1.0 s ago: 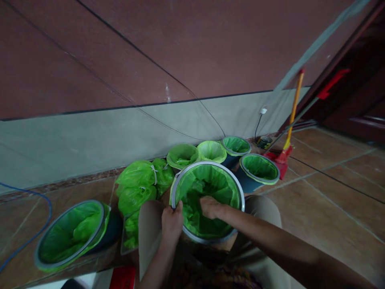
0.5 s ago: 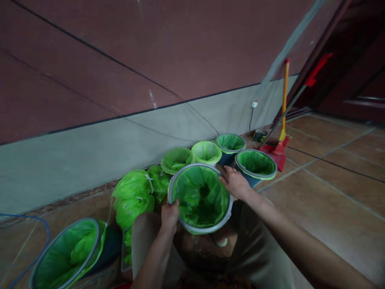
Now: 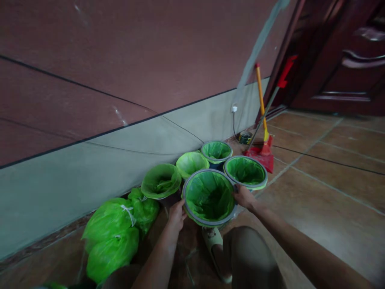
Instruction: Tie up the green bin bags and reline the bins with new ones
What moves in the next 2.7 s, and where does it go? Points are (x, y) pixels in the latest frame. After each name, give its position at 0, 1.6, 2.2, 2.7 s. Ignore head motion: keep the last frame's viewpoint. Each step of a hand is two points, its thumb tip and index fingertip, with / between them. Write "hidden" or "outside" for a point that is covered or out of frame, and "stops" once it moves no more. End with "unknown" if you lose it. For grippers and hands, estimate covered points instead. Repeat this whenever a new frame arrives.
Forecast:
grey-rimmed bin with green liner: (210, 198) (219, 195) stops
left hand: (187, 199)/(187, 200) (203, 198)/(201, 197) (206, 199)/(203, 197) (208, 199)/(201, 199)
right hand: (232, 194)/(231, 192) (252, 182)/(250, 182) (253, 183)/(250, 184) (244, 199)/(242, 203)

